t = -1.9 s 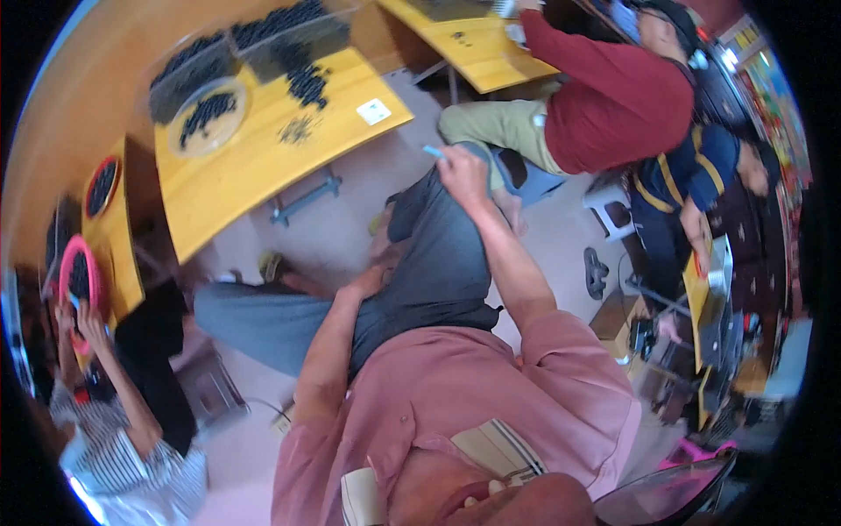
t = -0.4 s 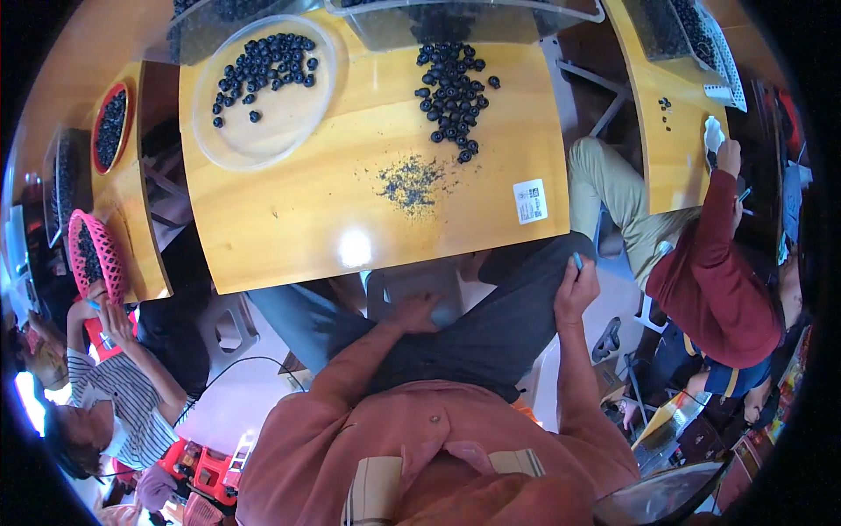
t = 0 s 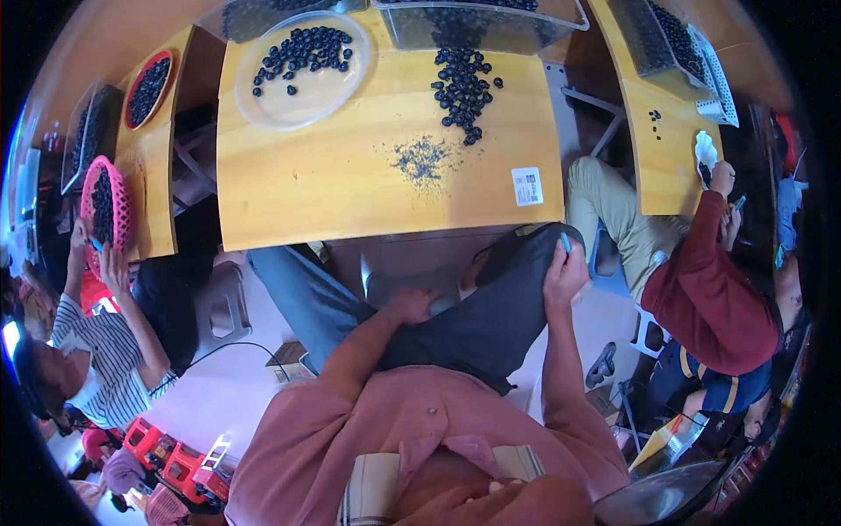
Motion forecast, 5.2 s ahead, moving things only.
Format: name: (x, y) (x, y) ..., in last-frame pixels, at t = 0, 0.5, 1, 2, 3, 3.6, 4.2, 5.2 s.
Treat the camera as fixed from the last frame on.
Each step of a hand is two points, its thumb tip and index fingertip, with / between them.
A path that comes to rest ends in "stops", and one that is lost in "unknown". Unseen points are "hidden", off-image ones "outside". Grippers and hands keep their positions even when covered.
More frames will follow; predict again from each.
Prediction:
small light-blue knife: (566, 243) (554, 228) (513, 249) (541, 258) (538, 275) (538, 279) (512, 265) (471, 157)
pile of black seeds: (463, 91) (463, 91) (463, 91) (460, 94) (469, 100) (463, 105) (451, 106) (451, 106)
black seed: hidden hidden hidden hidden hidden hidden (388, 107) (398, 149)
left hand: (433, 315)/(442, 293) (441, 303)/(449, 286) (438, 303)/(440, 292) (466, 89)/(452, 55) (469, 74)/(458, 54) (456, 76)/(448, 61) (393, 118)/(383, 101) (401, 154)/(395, 144)
right hand: (562, 243)/(565, 239) (552, 232)/(555, 226) (511, 249)/(514, 239) (536, 262)/(535, 253) (533, 278)/(532, 272) (531, 282)/(532, 275) (508, 266)/(508, 257) (482, 173)/(479, 149)

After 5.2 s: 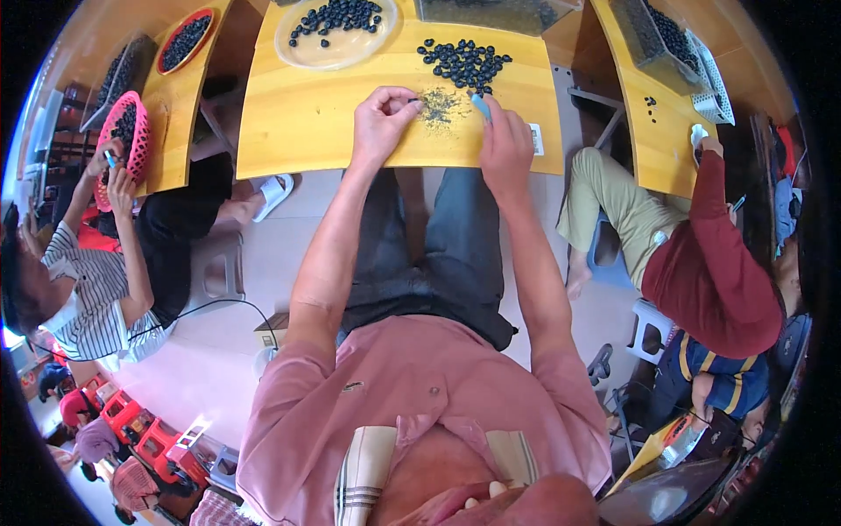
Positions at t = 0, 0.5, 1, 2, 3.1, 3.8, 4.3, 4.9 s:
small light-blue knife: (481, 107) (467, 107) (455, 112) (444, 118) (448, 110) (451, 113) (444, 118) (447, 110)
black seed: (415, 101) (422, 102) (424, 107) (429, 111) (417, 107) (423, 105) (428, 110) (421, 103)
right hand: (490, 122)/(488, 99) (472, 118)/(473, 101) (462, 122)/(462, 108) (459, 127)/(455, 116) (460, 122)/(460, 110) stops

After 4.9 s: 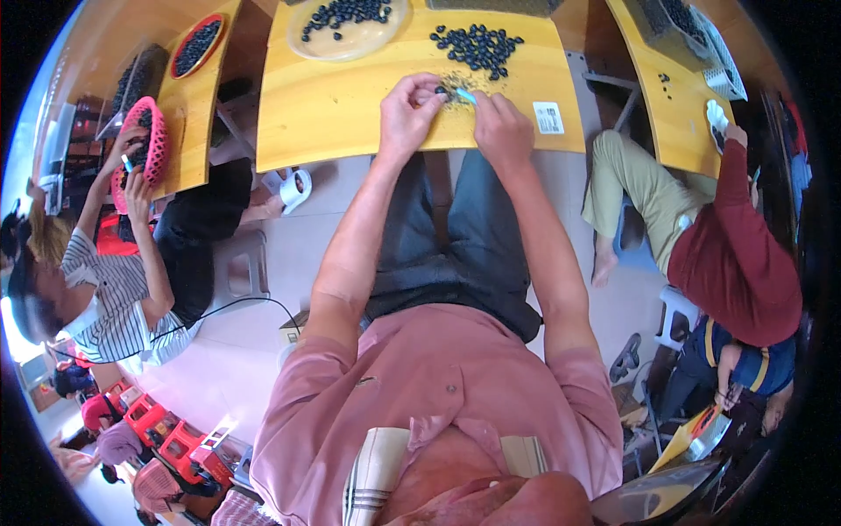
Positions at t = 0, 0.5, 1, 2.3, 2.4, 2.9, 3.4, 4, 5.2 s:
black seed: hidden hidden (441, 45) (448, 100) (448, 100) (448, 100) (441, 99) (453, 99) hidden
left hand: (444, 98)/(437, 83) (375, 14)/(372, 2) (445, 53)/(435, 44) (451, 106)/(445, 87) (450, 106)/(445, 87) (450, 106)/(442, 85) (445, 106)/(430, 90) (445, 104)/(444, 94) (424, 62)/(415, 59)

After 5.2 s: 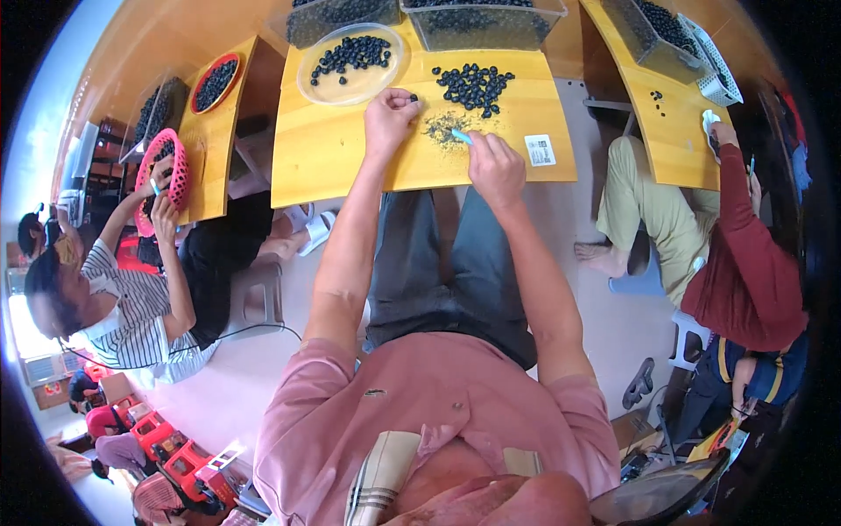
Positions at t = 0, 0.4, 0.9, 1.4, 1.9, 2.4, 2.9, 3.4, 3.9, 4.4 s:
black seed: (413, 99) (389, 128) (386, 134) (425, 133) (439, 125) (443, 131) (447, 133) (442, 130) (362, 63) hidden
left hand: (420, 103)/(412, 100) (386, 132)/(385, 120) (395, 136)/(385, 130) (431, 141)/(425, 133) (444, 130)/(439, 121) (446, 136)/(440, 119) (449, 139)/(443, 120) (444, 135)/(436, 116) (367, 69)/(365, 60) (437, 74)/(431, 70)

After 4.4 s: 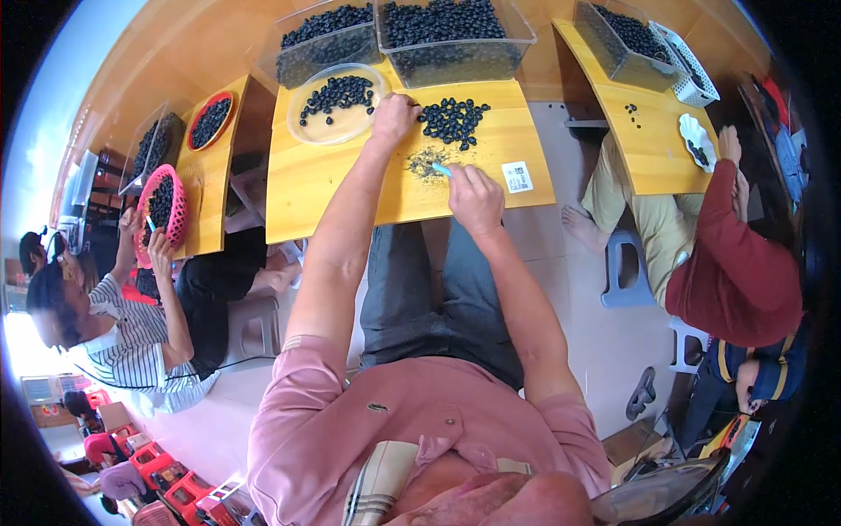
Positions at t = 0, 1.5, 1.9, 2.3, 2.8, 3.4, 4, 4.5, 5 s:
black seed: hidden (423, 172) (423, 174) (404, 162) hidden hidden hidden hidden hidden
black seed: hidden hidden hidden hidden (421, 117) (404, 131) (423, 172) (425, 173) (416, 169)
left hand: (418, 108)/(413, 105) (425, 177)/(418, 160) (426, 178)/(418, 160) (400, 164)/(397, 155) (410, 125)/(411, 111) (413, 139)/(407, 130) (425, 177)/(421, 168) (427, 177)/(420, 161) (418, 173)/(413, 160)

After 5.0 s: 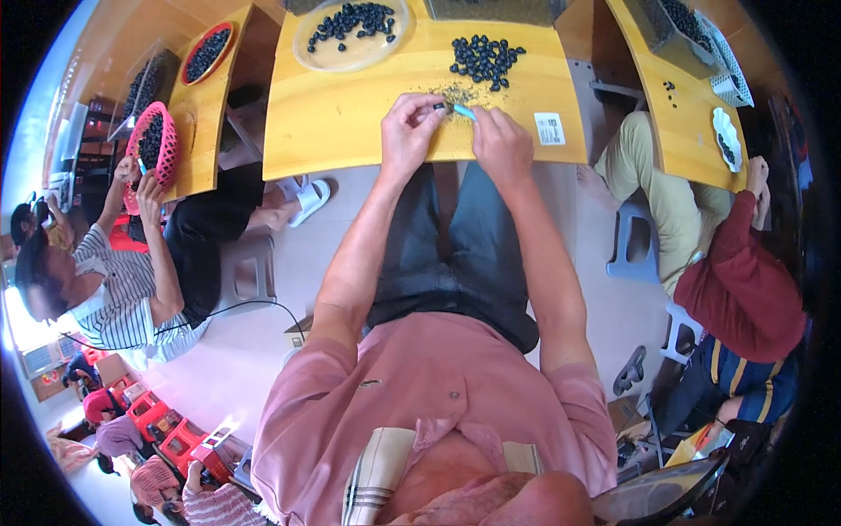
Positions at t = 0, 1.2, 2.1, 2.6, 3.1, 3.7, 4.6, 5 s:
black seed: hidden (429, 73) (447, 110) (444, 107) (446, 109) (447, 110) hidden hidden
left hand: (441, 111)/(437, 96) (431, 80)/(430, 70) (450, 116)/(443, 95) (447, 112)/(437, 92) (448, 114)/(440, 97) (450, 115)/(442, 97) (394, 66)/(391, 54) (452, 68)/(451, 57)

